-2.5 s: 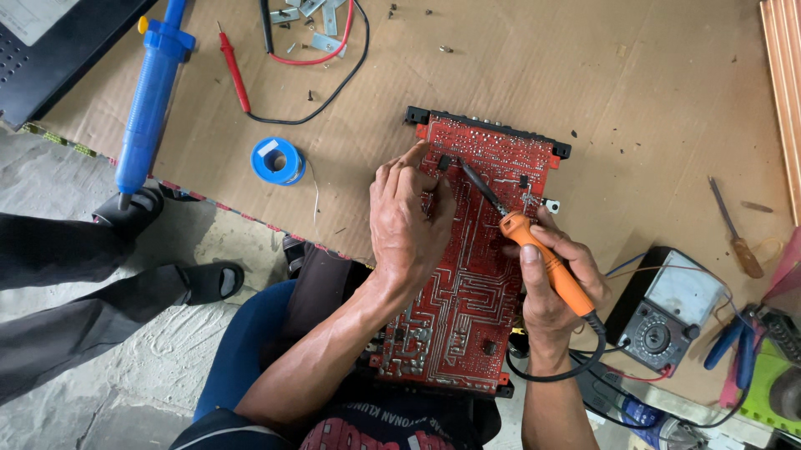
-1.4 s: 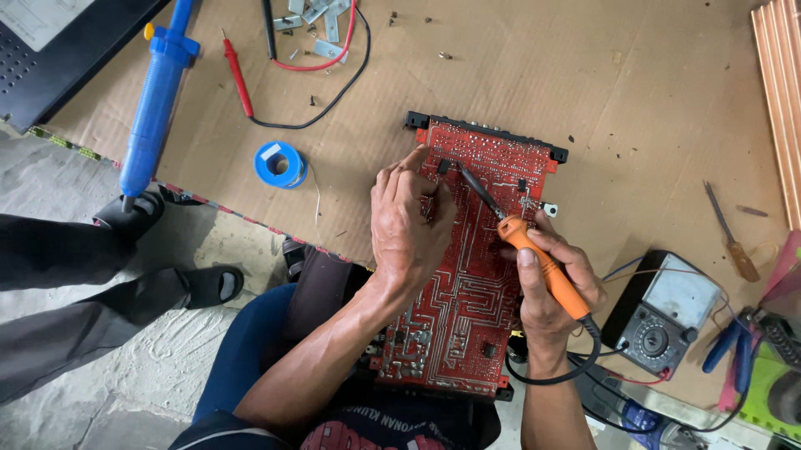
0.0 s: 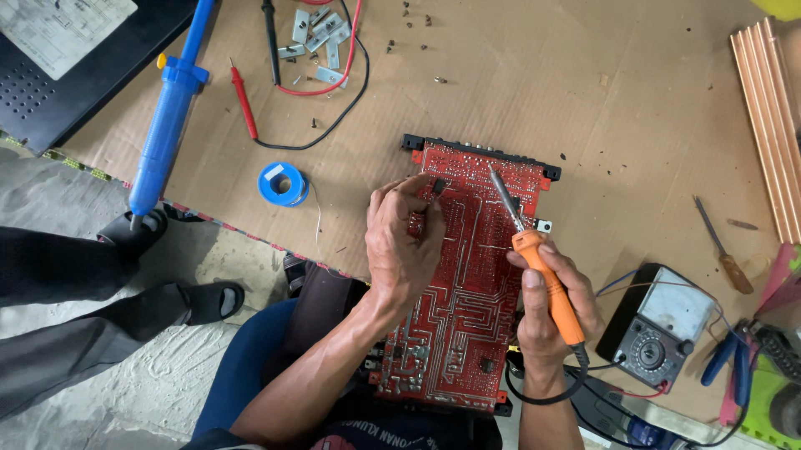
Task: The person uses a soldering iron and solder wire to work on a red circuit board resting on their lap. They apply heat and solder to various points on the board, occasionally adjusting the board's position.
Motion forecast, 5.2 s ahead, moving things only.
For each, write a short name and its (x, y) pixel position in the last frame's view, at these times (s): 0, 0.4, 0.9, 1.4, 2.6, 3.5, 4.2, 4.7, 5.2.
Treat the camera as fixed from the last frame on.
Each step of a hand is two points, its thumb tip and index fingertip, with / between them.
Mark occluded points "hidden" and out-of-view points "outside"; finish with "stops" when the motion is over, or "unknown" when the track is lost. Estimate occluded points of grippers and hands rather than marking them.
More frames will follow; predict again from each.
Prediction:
red circuit board: (461, 275) (460, 274) (467, 281) (468, 291) (506, 261) (502, 263) (522, 266) stops
orange soldering iron: (534, 256) (557, 300) (587, 391) (539, 414) (696, 333) (584, 388) (640, 386) (652, 421) (501, 320)
strand of solder wire: (319, 215) (319, 215) (319, 215) (319, 215) hidden (311, 250) (300, 263) (298, 259) (341, 280)
left hand: (433, 206)/(425, 211) (413, 219)/(405, 221) (399, 214)/(396, 216) (451, 148)/(445, 151) (388, 179)/(379, 179) (372, 206)/(371, 210) (385, 264)/(382, 262) (385, 289)/(381, 290) (453, 348)/(455, 339)
right hand: (532, 272)/(545, 253) (525, 330)/(557, 304) (551, 406)/(570, 393) (466, 428)/(523, 421) (627, 319)/(686, 329) (502, 392)/(567, 390) (575, 372)/(609, 375) (588, 421)/(615, 430) (473, 336)/(490, 339)

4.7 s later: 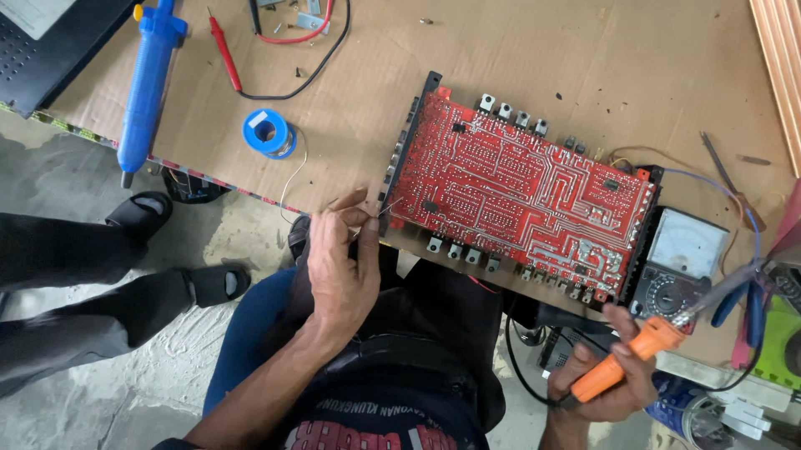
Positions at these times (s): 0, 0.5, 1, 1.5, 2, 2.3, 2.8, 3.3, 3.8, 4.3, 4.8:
orange soldering iron: (651, 341) (492, 252) (506, 223) (518, 238) (512, 259) (462, 253) (487, 288) (471, 288) (471, 288) (477, 286) (492, 286)
strand of solder wire: (284, 202) (327, 221) (288, 200) (306, 216) (304, 222) (311, 221) (296, 221) stops
left hand: (371, 225)/(368, 226) (444, 281)/(445, 271) (383, 225)/(378, 221) (402, 250)/(396, 246) (395, 253)/(388, 253) (407, 261)/(403, 258) (388, 232)/(384, 237) (391, 229)/(383, 234) (389, 229)/(382, 235) (389, 230)/(381, 234) (386, 227)/(381, 228)
right hand: (585, 347)/(613, 354) (465, 271)/(482, 272) (453, 254)/(480, 237) (473, 265)/(498, 250) (483, 294)/(496, 272) (438, 283)/(450, 265) (477, 317)/(495, 296) (473, 312)/(485, 291) (474, 311)/(483, 289) (484, 306)/(492, 285) (500, 305)/(509, 284)

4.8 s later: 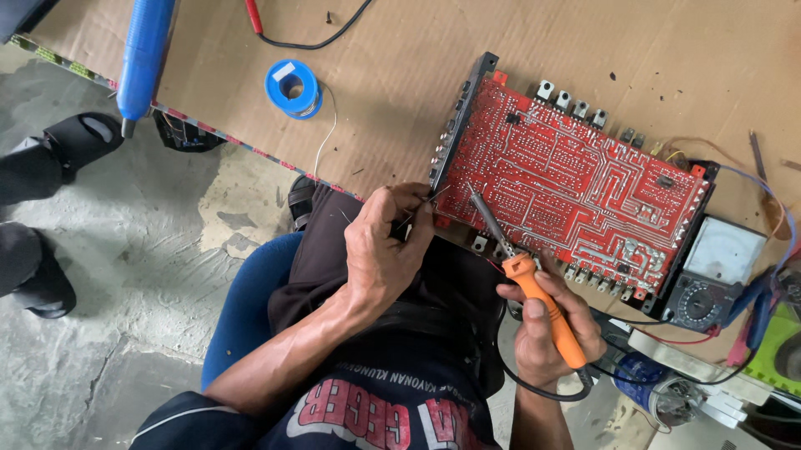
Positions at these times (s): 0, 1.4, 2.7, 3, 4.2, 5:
orange soldering iron: (526, 278) (523, 266) (534, 263) (525, 266) (522, 266) (510, 269)
right hand: (534, 299)/(543, 277) (537, 287)/(538, 269) (555, 284)/(551, 261) (541, 290)/(541, 268) (533, 289)/(537, 267) (507, 295)/(514, 279)

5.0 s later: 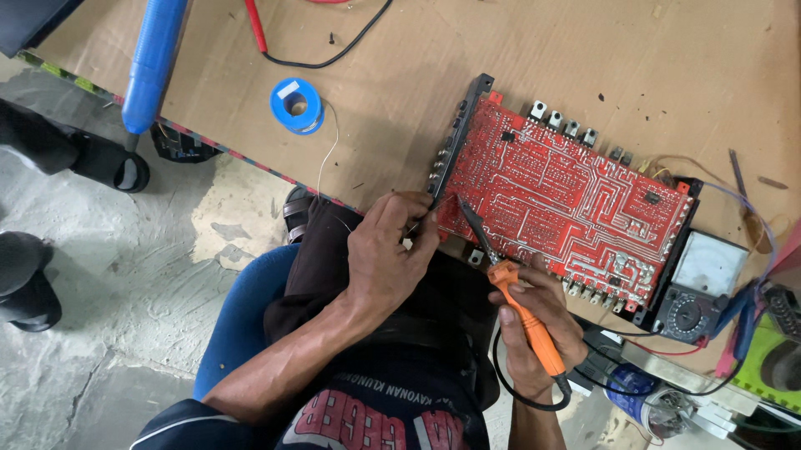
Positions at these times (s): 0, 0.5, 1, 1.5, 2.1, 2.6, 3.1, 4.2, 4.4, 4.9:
red circuit board: (561, 204) (561, 204) (561, 204) (561, 204) (561, 204) (576, 209) (577, 214) stops
orange soldering iron: (508, 283) (508, 281) (508, 280) (509, 281) (521, 277) (551, 254) (555, 265) (524, 278) (523, 273) (531, 273)
strand of solder wire: (324, 204) (326, 203) (326, 203) (327, 202) (382, 218) (354, 209) (350, 208) (362, 226) stops
left hand: (430, 216)/(425, 217) (431, 214)/(426, 216) (431, 213)/(427, 217) (431, 213)/(429, 214) (477, 303)/(476, 295) (448, 229)/(448, 223) (440, 245)/(437, 240) (459, 293)/(456, 283) (460, 284)/(456, 276) (460, 290)/(459, 276)
right hand: (506, 308)/(513, 292) (507, 306)/(513, 288) (510, 306)/(516, 288) (509, 307)/(515, 289) (496, 297)/(505, 292) (497, 268)/(531, 257) (496, 280)/(531, 266) (492, 289)/(506, 294) (493, 281)/(507, 288) (503, 284)/(519, 288)

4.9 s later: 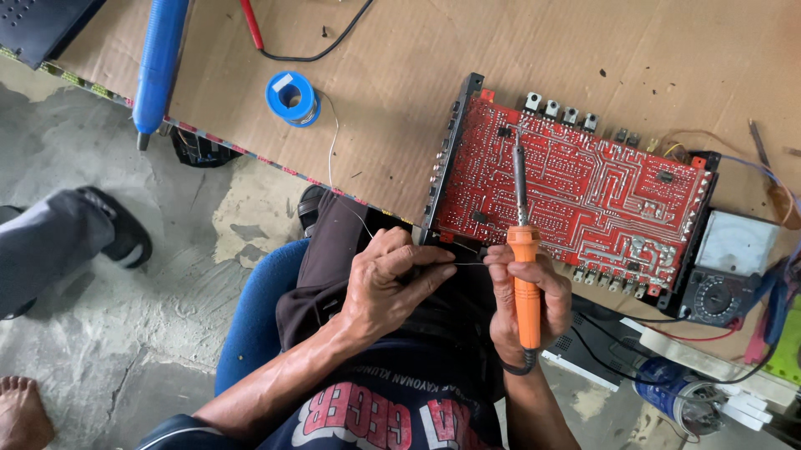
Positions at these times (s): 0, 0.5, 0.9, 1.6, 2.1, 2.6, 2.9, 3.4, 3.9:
orange soldering iron: (524, 250) (545, 255) (548, 264) (549, 266) (563, 254) (574, 248) (567, 248) (566, 248) (560, 249)
strand of solder wire: (352, 210) (331, 190) (328, 192) (334, 196) (336, 200) stops
left hand: (451, 269)/(450, 255) (420, 234)/(418, 230) (432, 213)/(422, 213) (437, 214)/(430, 216) (437, 223)/(427, 224) (441, 226)/(431, 229) (442, 224)/(432, 228) (441, 224)/(431, 231) (440, 217)/(433, 225)
right hand: (496, 263)/(512, 266) (530, 282)/(555, 264) (542, 294)/(557, 270) (555, 290)/(561, 271) (559, 282)/(573, 256) (586, 278)/(596, 251) (585, 264)/(582, 244) (583, 266)/(580, 244) (575, 264)/(574, 244)

